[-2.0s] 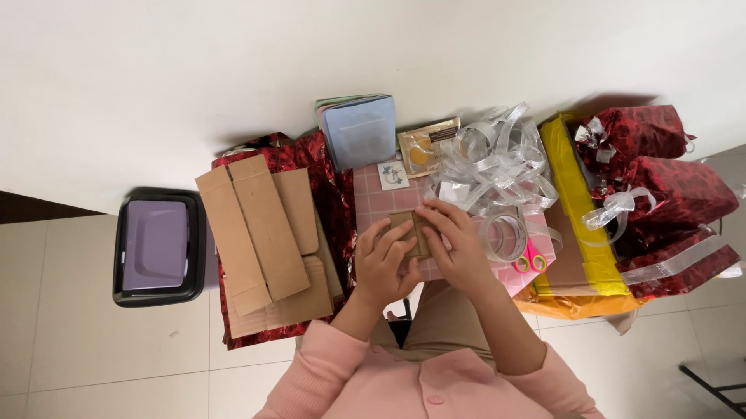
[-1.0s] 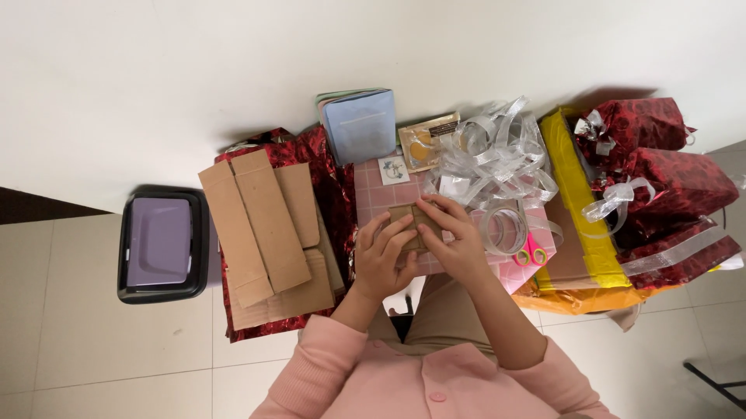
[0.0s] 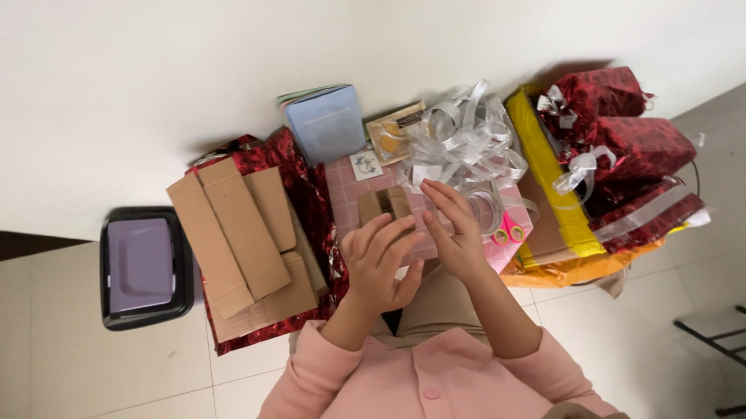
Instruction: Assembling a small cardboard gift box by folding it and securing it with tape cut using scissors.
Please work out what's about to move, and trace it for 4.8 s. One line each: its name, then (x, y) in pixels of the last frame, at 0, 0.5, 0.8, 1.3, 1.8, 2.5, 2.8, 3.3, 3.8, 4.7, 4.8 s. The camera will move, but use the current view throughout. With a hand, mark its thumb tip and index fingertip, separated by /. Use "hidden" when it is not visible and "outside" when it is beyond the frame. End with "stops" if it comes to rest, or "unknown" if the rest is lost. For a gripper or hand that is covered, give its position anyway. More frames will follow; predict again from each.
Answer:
roll of clear tape: (481, 213) (481, 213) (482, 217) (491, 227) (505, 235) (432, 273) (409, 282) (394, 270) (390, 264) stops
left hand: (425, 262)/(427, 233) (512, 254)/(509, 233) (499, 229)/(479, 205) (496, 216)/(485, 217) (516, 245)/(520, 255) (438, 280)/(437, 291) (403, 298)/(379, 256) (407, 278)/(370, 230) (396, 271)/(375, 232) (406, 280)/(374, 228) (403, 276)/(371, 225)
right hand: (424, 212)/(420, 185) (515, 245)/(524, 224) (484, 254)/(489, 230) (503, 252)/(503, 248) (540, 233)/(542, 212) (460, 253)/(456, 248) (424, 232)/(420, 230) (402, 217)/(395, 219) (394, 210)/(389, 207) (382, 183)/(374, 184) (381, 178)/(372, 178)

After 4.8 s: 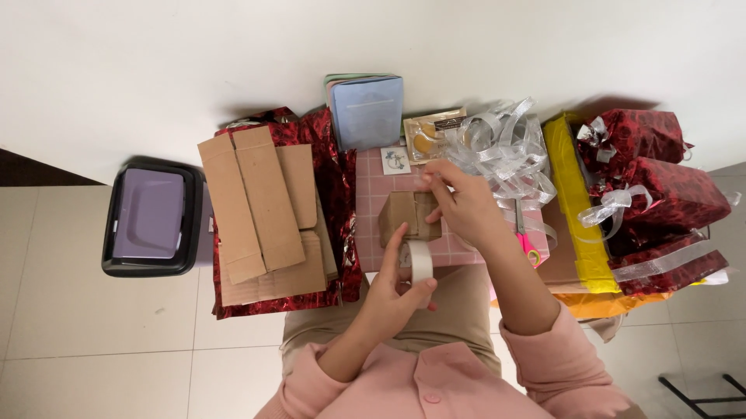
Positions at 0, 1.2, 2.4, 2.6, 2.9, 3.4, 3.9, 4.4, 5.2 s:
roll of clear tape: (415, 264) (416, 267) (412, 261) (410, 260) (409, 262) (404, 263) (404, 262) (400, 266) (410, 228)
left hand: (435, 282)/(408, 225) (427, 279)/(403, 229) (423, 272)/(404, 224) (420, 272)/(401, 226) (417, 273)/(403, 226) (408, 270)/(409, 280) (409, 263)/(413, 267) (408, 254)/(417, 271) (415, 239)/(405, 222)
right hand: (430, 180)/(420, 178) (414, 179)/(415, 175) (435, 186)/(403, 187) (423, 207)/(406, 186) (416, 195)/(412, 195) (416, 192)/(410, 187) (412, 225)/(411, 187) (403, 254)/(408, 184) (430, 207)/(460, 180)

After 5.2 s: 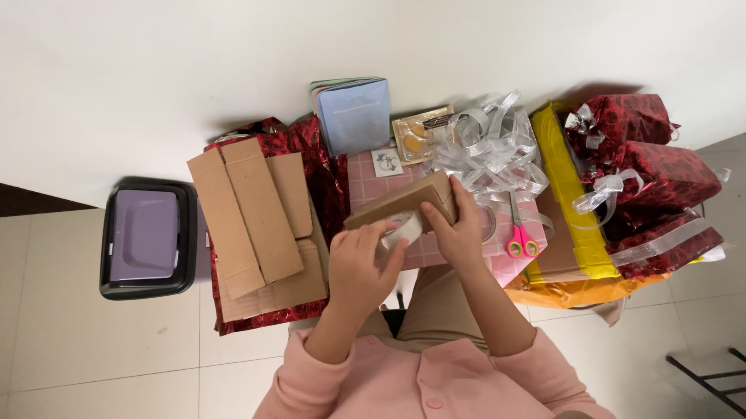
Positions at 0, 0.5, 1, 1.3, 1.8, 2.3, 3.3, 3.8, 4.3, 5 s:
small brown cardboard box: (402, 205) (369, 224) (410, 226) stops
roll of clear tape: (401, 230) (435, 214) (438, 214) (438, 214) (438, 214) (438, 214) (438, 214) (419, 209) (412, 213) (397, 205)
pink-handled scissors: (519, 230) (519, 230) (519, 230) (519, 230) (528, 241) (520, 246) (502, 256) (462, 276) (437, 256) (448, 251)
left hand: (407, 241)/(396, 225) (442, 219)/(436, 199) (442, 216)/(436, 186) (467, 222)/(463, 194) (544, 274)/(542, 253) (542, 280)/(527, 258) (522, 259)/(526, 249) (405, 217)/(405, 209) (397, 216)/(395, 222) (387, 205)/(394, 208)
right hand: (422, 206)/(450, 177) (434, 218)/(440, 205) (446, 211)/(448, 197) (463, 217)/(470, 200) (532, 263)/(547, 250) (527, 263)/(534, 251) (486, 278)/(498, 255) (494, 282)/(465, 283) (452, 262)/(430, 252) (447, 265)/(446, 251)

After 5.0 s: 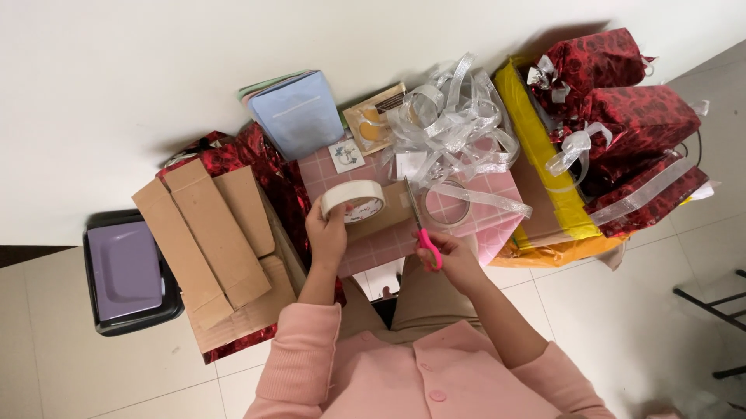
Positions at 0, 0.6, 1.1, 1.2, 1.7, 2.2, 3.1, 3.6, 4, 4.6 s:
small brown cardboard box: (371, 216) (371, 216) (371, 216) (371, 216) (371, 216) (371, 216) (371, 216) (371, 216) (368, 221) (399, 216)
roll of clear tape: (352, 201) (356, 203) (362, 202) (373, 202) (482, 221) (473, 218) (466, 202) stops
pink-handled scissors: (423, 234) (425, 233) (424, 236) (437, 236) (529, 241) (527, 228) (504, 222) (497, 222) (502, 215) (502, 215)
left hand: (342, 204)/(349, 205) (347, 206)/(353, 207) (348, 205)/(354, 209) (361, 206)/(367, 210) (466, 203)/(470, 233) (463, 211)/(454, 192) (479, 222)/(464, 188) (478, 224)/(480, 201) (410, 243)/(382, 190) (402, 254)/(377, 195)
right hand: (419, 251)/(418, 236) (421, 251)/(418, 236) (418, 260)/(420, 237) (429, 259)/(432, 236) (498, 257)/(503, 241) (498, 244)/(502, 232) (489, 246)/(496, 236) (487, 230)/(495, 226) (446, 222)/(452, 216) (410, 247)/(427, 187)

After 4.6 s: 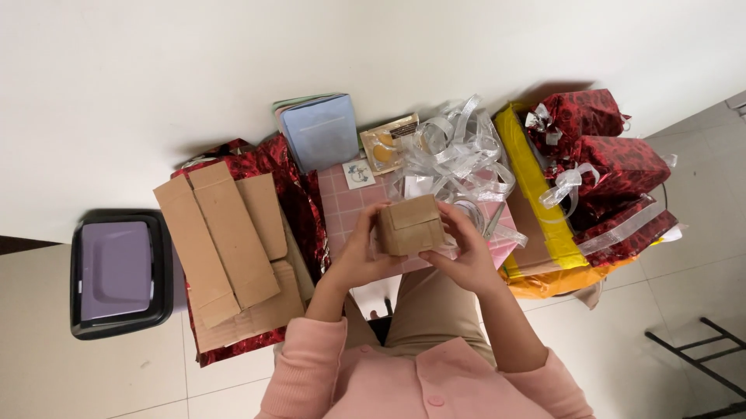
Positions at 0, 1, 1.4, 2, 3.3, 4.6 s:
small brown cardboard box: (409, 226) (393, 218) stops
roll of clear tape: (465, 218) (465, 218) (465, 218) (492, 229) (452, 259) (433, 291)
left hand: (409, 262)/(390, 205) (386, 271)/(366, 241) (494, 280)/(493, 252) (507, 257)/(491, 228) (467, 304)/(466, 289) (440, 318)/(447, 321)
right hand: (415, 257)/(436, 202) (438, 252)/(446, 223) (497, 263)/(507, 247) (497, 247)/(508, 238) (491, 276)/(494, 268) (465, 238)/(461, 231)

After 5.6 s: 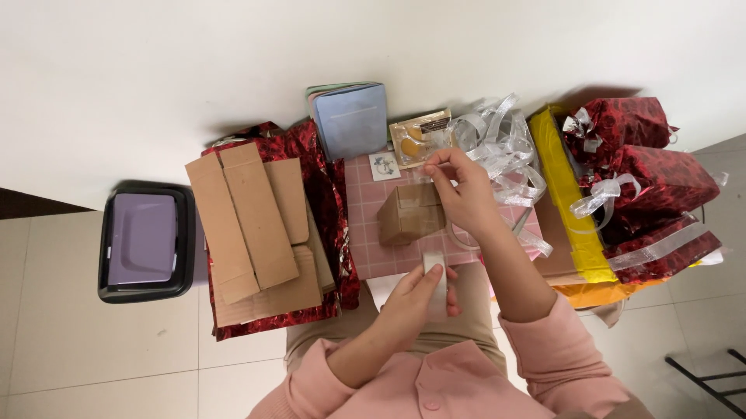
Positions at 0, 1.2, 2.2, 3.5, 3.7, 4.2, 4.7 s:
small brown cardboard box: (410, 213) (410, 213) (412, 210) (415, 209) (416, 213) (424, 202) (415, 224)
roll of clear tape: (434, 283) (425, 270) (425, 268) (418, 266) (413, 261) (419, 245) (419, 253)
left hand: (436, 269)/(454, 278) (422, 236)/(434, 263) (426, 231)/(430, 259) (417, 250)/(424, 271) (427, 259)/(420, 286) (436, 267)/(409, 281) (435, 254)/(409, 266)
right hand: (431, 173)/(429, 169) (418, 180)/(417, 178) (416, 207)/(411, 187) (416, 238)/(425, 181) (413, 243)/(426, 186) (444, 191)/(462, 187) (453, 199)/(463, 196)

